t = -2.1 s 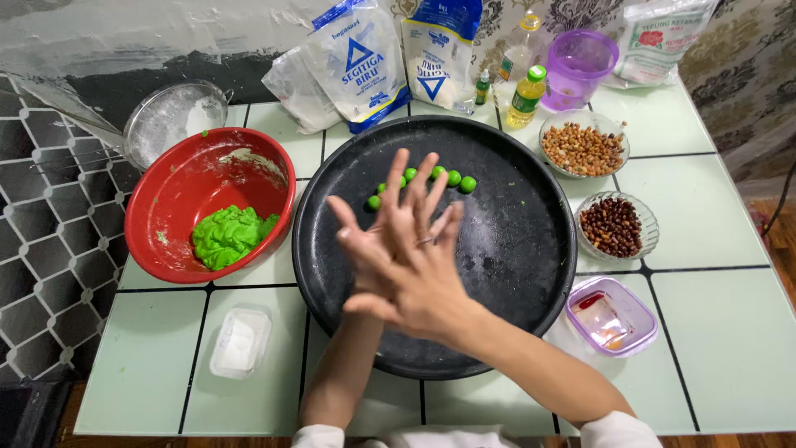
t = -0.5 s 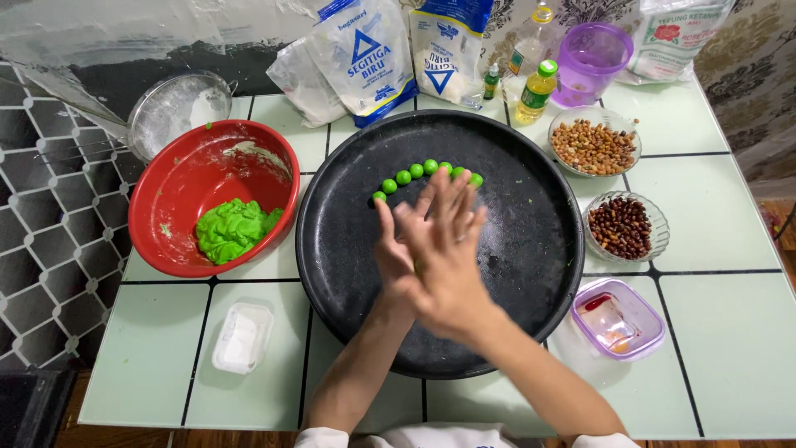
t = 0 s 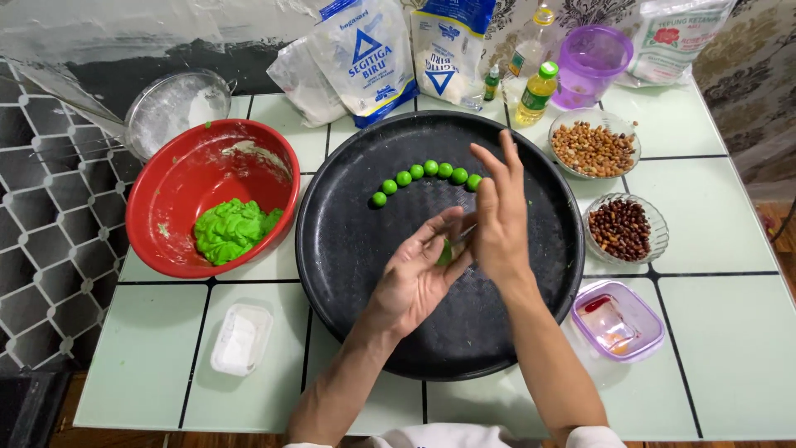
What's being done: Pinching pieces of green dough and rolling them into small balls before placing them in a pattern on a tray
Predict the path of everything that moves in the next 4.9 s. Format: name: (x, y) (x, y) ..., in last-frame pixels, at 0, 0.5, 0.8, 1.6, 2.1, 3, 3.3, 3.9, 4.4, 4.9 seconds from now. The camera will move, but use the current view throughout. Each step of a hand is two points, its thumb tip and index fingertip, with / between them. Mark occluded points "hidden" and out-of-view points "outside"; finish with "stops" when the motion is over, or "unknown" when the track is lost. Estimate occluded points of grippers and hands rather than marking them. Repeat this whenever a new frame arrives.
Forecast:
small green dough ball: (444, 254) (414, 238) (406, 240) hidden hidden hidden hidden hidden hidden hidden
left hand: (441, 239)/(458, 211) (410, 218)/(427, 200) (406, 225)/(415, 190) (385, 235)/(419, 186) (350, 222)/(431, 186) (344, 211)/(416, 160) (344, 211)/(429, 169) (346, 212)/(420, 163) (362, 204)/(453, 176) (351, 203)/(423, 157)
right hand: (484, 181)/(474, 146) (473, 200)/(466, 177) (472, 205)/(464, 179) (380, 260)/(386, 186) (386, 246)/(412, 162) (362, 315)/(362, 224) (383, 271)/(392, 183) (366, 301)/(364, 209) (390, 254)/(409, 175) (359, 328)/(351, 239)

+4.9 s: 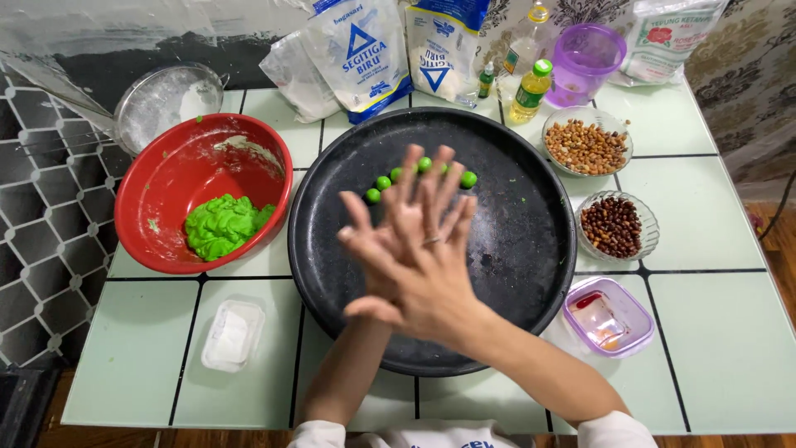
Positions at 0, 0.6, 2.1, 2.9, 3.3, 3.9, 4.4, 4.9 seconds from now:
small green dough ball: hidden hidden (483, 226) (477, 210) (473, 202) (496, 227) (478, 193) (518, 217)
left hand: (342, 194)/(415, 148) (372, 197)/(428, 162) (504, 343)/(525, 246) (498, 313)/(478, 191) (486, 301)/(469, 192) (509, 342)/(531, 245) (487, 298)/(466, 181) (511, 357)/(525, 239)
right hand: (349, 319)/(342, 229) (380, 232)/(401, 158) (515, 177)/(464, 142) (528, 179)/(474, 136) (547, 182)/(497, 136) (523, 181)/(482, 141) (564, 190)/(532, 136) (560, 192)/(538, 134)

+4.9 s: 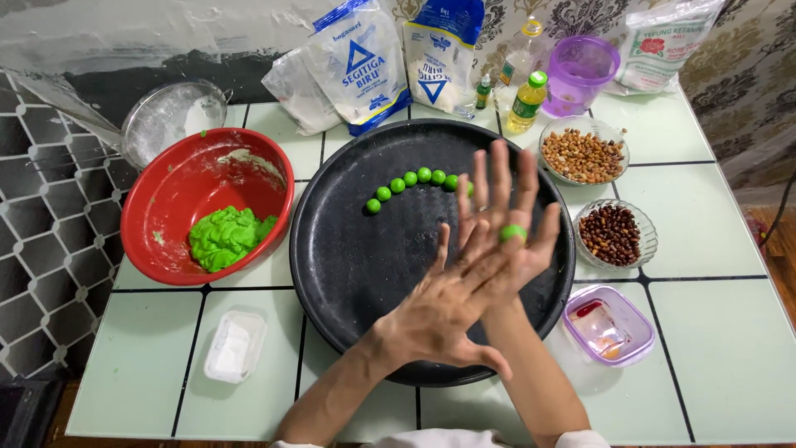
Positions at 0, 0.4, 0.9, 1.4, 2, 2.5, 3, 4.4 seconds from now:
small green dough ball: (512, 234) (510, 236) (377, 235) (407, 246) (382, 251) (387, 250) stops
left hand: (508, 376)/(520, 256) (506, 360)/(504, 239) (311, 208)/(368, 164) (353, 211)/(427, 177) (328, 209)/(395, 165) (366, 211)/(444, 183) (330, 199)/(401, 157) (329, 197)/(387, 157)
right hand: (554, 208)/(531, 151) (529, 206)/(493, 162) (378, 328)/(382, 247) (368, 330)/(377, 242) (370, 340)/(384, 257) (379, 301)/(407, 222) (381, 329)/(402, 247) (382, 332)/(404, 249)

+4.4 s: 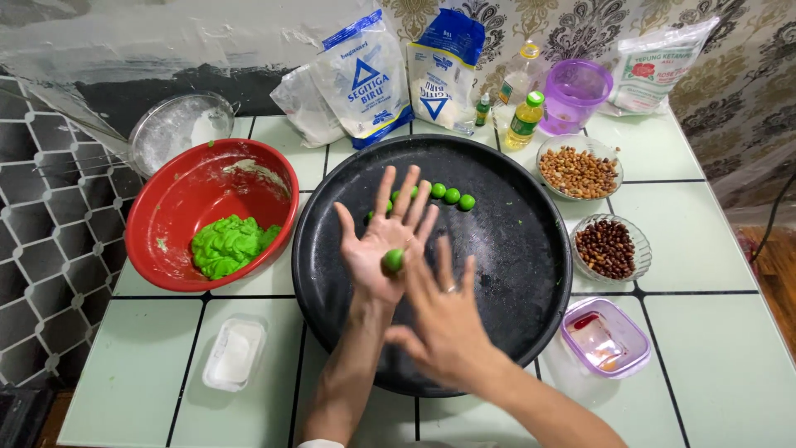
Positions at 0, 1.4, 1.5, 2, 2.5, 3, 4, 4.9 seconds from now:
left hand: (336, 204)/(391, 166) (422, 244)/(436, 191) (402, 240)/(427, 191) (373, 232)/(436, 191) (357, 225)/(429, 183) (358, 221)/(423, 178) (342, 213)/(419, 172) (374, 235)/(420, 200)
right hand: (384, 335)/(406, 255) (369, 305)/(394, 222) (372, 298)/(398, 215) (372, 282)/(389, 198) (391, 271)/(414, 198) (351, 331)/(351, 249) (375, 282)/(389, 208) (390, 255)/(415, 195)

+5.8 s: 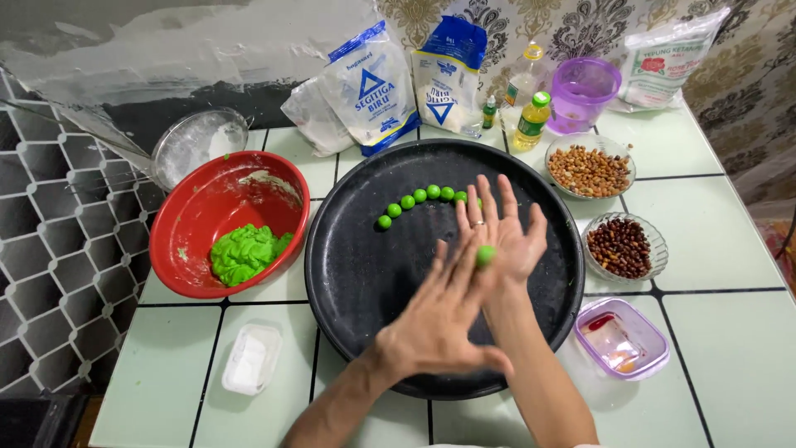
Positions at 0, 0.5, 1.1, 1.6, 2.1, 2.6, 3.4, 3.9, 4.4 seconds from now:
small green dough ball: (485, 255) (495, 259) (405, 260) hidden hidden hidden hidden hidden hidden
left hand: (512, 380)/(502, 252) (513, 381)/(523, 264) (347, 214)/(399, 181) (374, 225)/(433, 194) (369, 224)/(429, 184) (376, 235)/(432, 192) (343, 212)/(416, 169) (365, 214)/(451, 179) (367, 231)/(429, 187)
right hand: (535, 205)/(501, 179) (499, 207)/(460, 186) (487, 242)/(463, 191) (394, 253)/(399, 192) (360, 315)/(357, 246) (385, 268)/(402, 194) (358, 296)/(365, 224) (374, 268)/(383, 188) (392, 270)/(403, 201)

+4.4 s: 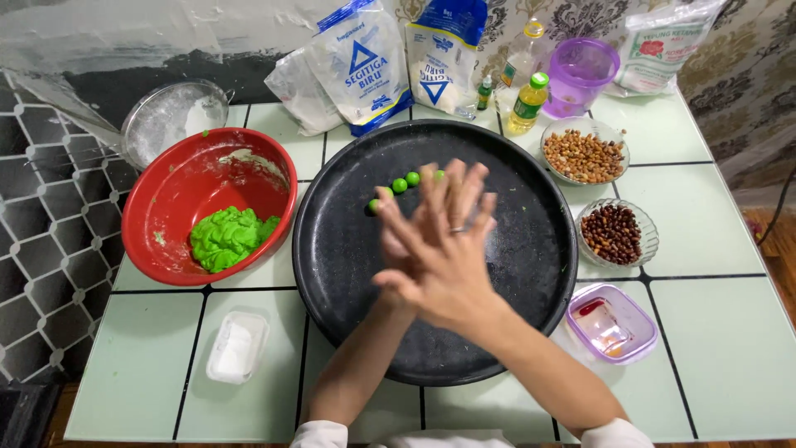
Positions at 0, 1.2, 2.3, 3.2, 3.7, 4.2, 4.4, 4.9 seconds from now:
small green dough ball: hidden (492, 199) (480, 193) stops
left hand: (365, 211)/(429, 165) (436, 296)/(430, 259) (429, 305)/(429, 263) (268, 198)/(263, 196) (252, 222)/(259, 214) (246, 221)/(251, 213) (247, 226)/(257, 216) (264, 211)/(263, 207)
right hand: (391, 253)/(403, 180) (486, 211)/(479, 195) (481, 202)/(479, 176) (359, 224)/(338, 205) (278, 219)/(268, 221) (277, 220)/(267, 222) (272, 220)/(267, 219) (278, 219)/(272, 217)

